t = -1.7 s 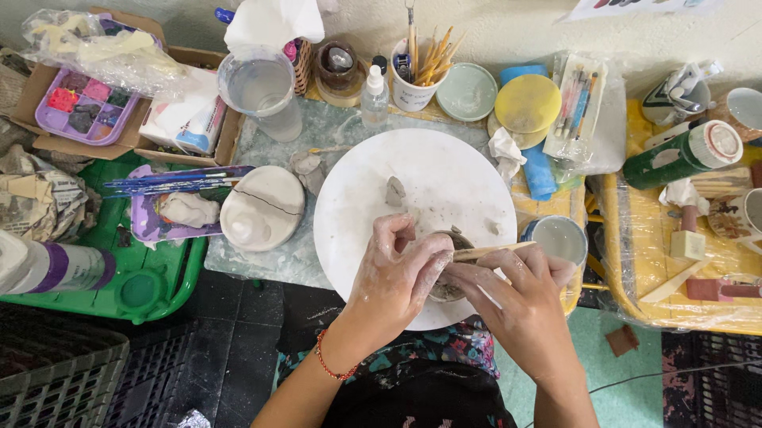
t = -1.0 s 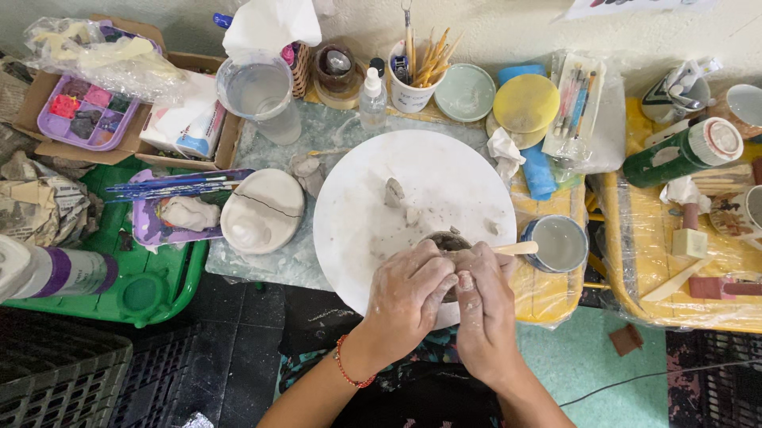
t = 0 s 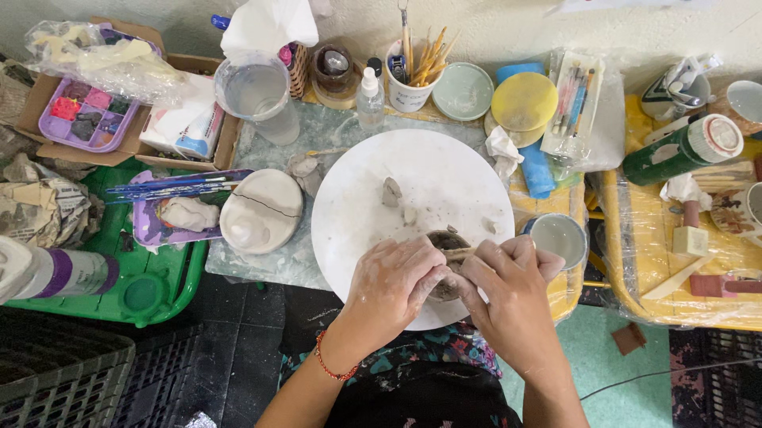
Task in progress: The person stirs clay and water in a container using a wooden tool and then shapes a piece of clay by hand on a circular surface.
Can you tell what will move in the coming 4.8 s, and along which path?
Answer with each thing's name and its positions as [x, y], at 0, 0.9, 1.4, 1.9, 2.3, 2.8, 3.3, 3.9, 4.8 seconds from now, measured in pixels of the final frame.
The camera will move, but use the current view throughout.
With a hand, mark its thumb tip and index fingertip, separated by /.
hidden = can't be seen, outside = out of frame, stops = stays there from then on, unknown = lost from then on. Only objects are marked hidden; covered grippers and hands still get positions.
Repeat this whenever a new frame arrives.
flat wooden stick: [474, 252] [504, 247] [511, 248] [475, 253] [508, 247] [466, 254] stops
left hand: [447, 272]/[436, 268] [451, 268]/[446, 281] [447, 263]/[442, 270] [442, 258]/[439, 253] [458, 280]/[453, 263] [450, 269]/[448, 275] [455, 272]/[444, 279] [462, 272]/[453, 270] [455, 268]/[456, 264]
right hand: [452, 282]/[459, 271] [454, 282]/[449, 272] [455, 270]/[449, 265] [458, 274]/[464, 272] [464, 274]/[461, 275] [456, 284]/[460, 273] [472, 283]/[458, 256] [463, 279]/[466, 259] [463, 286]/[470, 271]

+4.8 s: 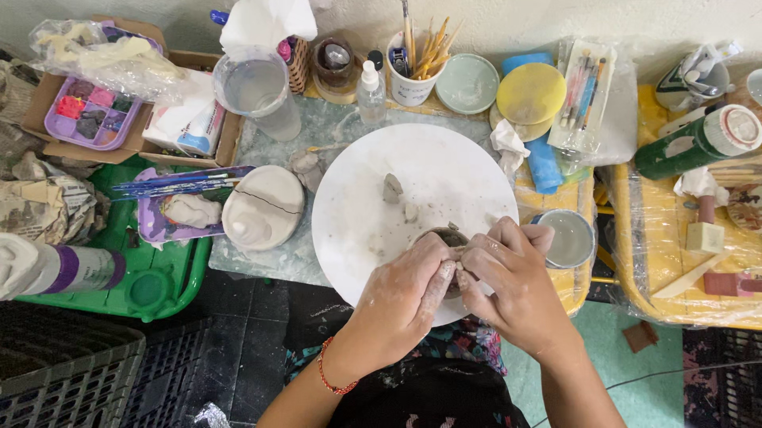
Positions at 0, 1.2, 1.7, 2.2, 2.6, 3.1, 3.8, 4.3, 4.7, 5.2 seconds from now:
flat wooden stick: [467, 250] [479, 251] [490, 266] [487, 274] [511, 283] [520, 301] [530, 304] [514, 274] [549, 289] [527, 287]
small cup of grey clay: [444, 254] [444, 254] [444, 254] [444, 254] [444, 254] [411, 253] [384, 244] [380, 242] [390, 244] [402, 239]
left hand: [450, 267]/[452, 263] [434, 249]/[432, 237] [428, 252]/[446, 228] [437, 228]/[439, 242] [432, 333]/[421, 220] [446, 316]/[420, 228] [451, 313]/[431, 233] [447, 312]/[427, 233] [452, 314]/[432, 237] [460, 312]/[434, 237]
right hand: [460, 286]/[467, 270] [502, 265]/[497, 242] [526, 293]/[529, 277] [518, 299]/[519, 282] [543, 289]/[558, 283] [565, 311]/[579, 306] [592, 340]/[546, 293] [541, 275]/[539, 270] [601, 314]/[597, 297] [563, 326]/[553, 294]

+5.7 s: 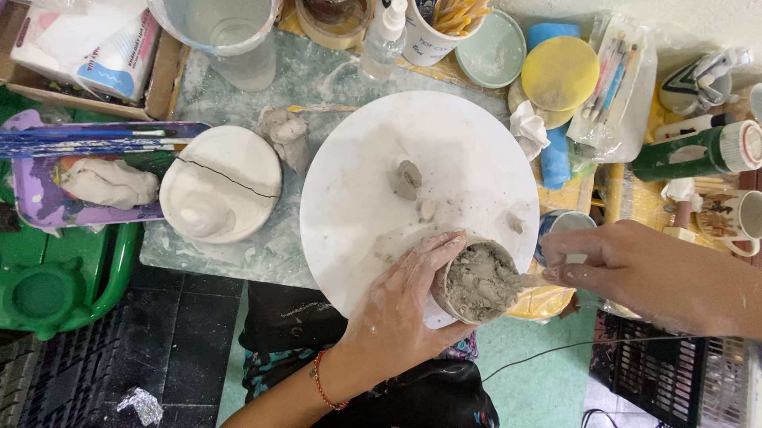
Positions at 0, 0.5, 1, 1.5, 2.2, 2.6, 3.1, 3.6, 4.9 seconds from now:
flat wooden stick: [533, 281] [527, 292] [514, 317] [506, 315] [510, 317] [514, 313] [496, 295] [509, 289] [508, 296]
left hand: [479, 326]/[456, 241] [476, 326]/[454, 239] [476, 324]/[450, 238] [475, 324]/[445, 234] stops
right hand: [548, 289]/[540, 278] [546, 283]/[556, 297] [527, 302]/[524, 337] [521, 336]/[539, 325] [535, 335]/[521, 339] [547, 370]/[547, 319] [546, 374]/[527, 303] [554, 362]/[542, 312] [520, 334]/[509, 311]

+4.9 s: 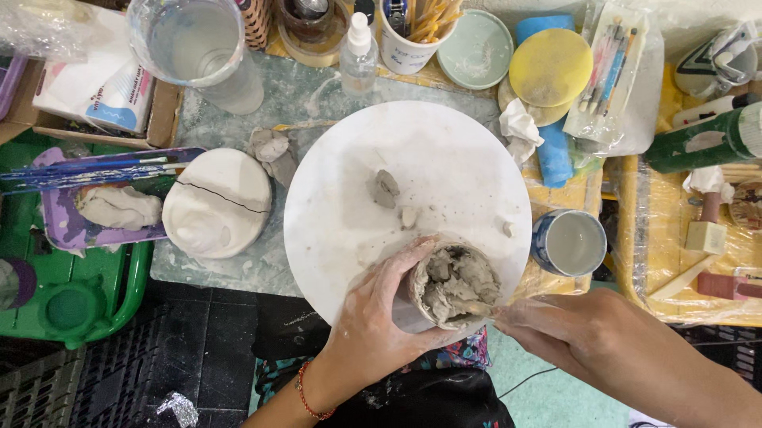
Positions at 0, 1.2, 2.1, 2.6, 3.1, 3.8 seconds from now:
flat wooden stick: [488, 311] outside stops
small cup of grey clay: [452, 285] [429, 300] stops
small piece of grey clay: hidden [464, 279] [485, 325] [457, 305] [447, 294] [431, 313]
left hand: [462, 330]/[425, 245] [471, 308]/[451, 278] [488, 336]/[490, 319] [456, 328]/[444, 302] [443, 321]/[434, 295] [433, 323]/[421, 311]
right hand: [514, 347]/[504, 323] [481, 311]/[480, 275] [505, 285]/[486, 293] [459, 319]/[465, 298] [447, 315]/[463, 299] [444, 319]/[444, 285]

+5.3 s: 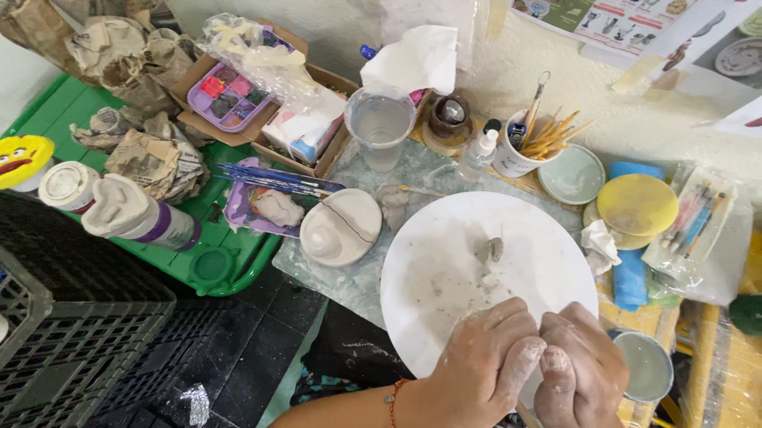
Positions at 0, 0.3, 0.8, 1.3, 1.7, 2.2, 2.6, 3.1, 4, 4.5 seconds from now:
small piece of grey clay: hidden hidden [540, 352] [508, 332] [504, 328] [518, 325] [530, 323] [515, 345] [520, 341] [527, 347]
left hand: [540, 345]/[525, 354] [546, 352]/[529, 340] [550, 367]/[528, 342] [512, 343]/[503, 330] [503, 335]/[500, 329] [529, 340]/[511, 313] [529, 321]/[525, 312] [519, 356]/[533, 327] [515, 329]/[518, 334] [527, 334]/[518, 336]
right hand: [554, 346]/[538, 339] [556, 335]/[533, 333] [553, 335]/[531, 348] [512, 361]/[519, 343] [513, 358]/[511, 337] [537, 347]/[534, 326] [546, 344]/[547, 324] [517, 374]/[539, 347] [511, 342]/[525, 328] [523, 354]/[528, 337]

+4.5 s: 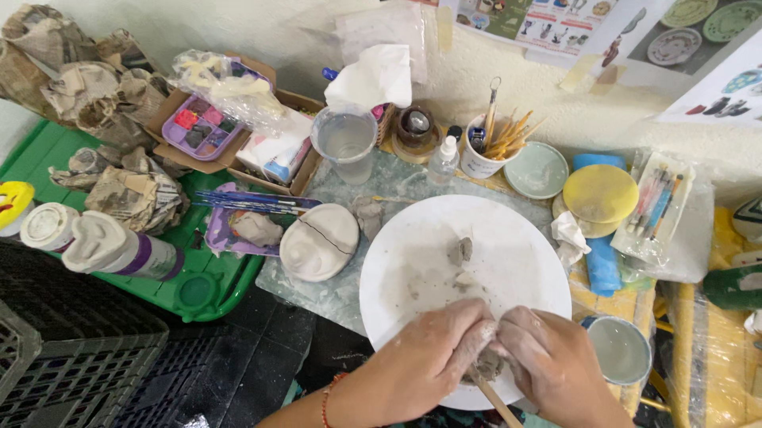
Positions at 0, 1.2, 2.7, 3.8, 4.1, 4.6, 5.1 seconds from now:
small piece of grey clay: [493, 341] [494, 348] [481, 343] [481, 337] [485, 336] [483, 351] [486, 357]
left hand: [485, 329]/[480, 331] [484, 329]/[483, 346] [486, 355]/[474, 338] [486, 348]/[477, 334] [490, 351]/[477, 339] [485, 356]/[485, 349] [487, 358]/[488, 362]
right hand: [495, 348]/[496, 331] [480, 338]/[496, 329] [484, 358]/[493, 338] [493, 351]/[495, 324] [497, 354]/[502, 336] [485, 359]/[494, 348] [487, 353]/[495, 347]

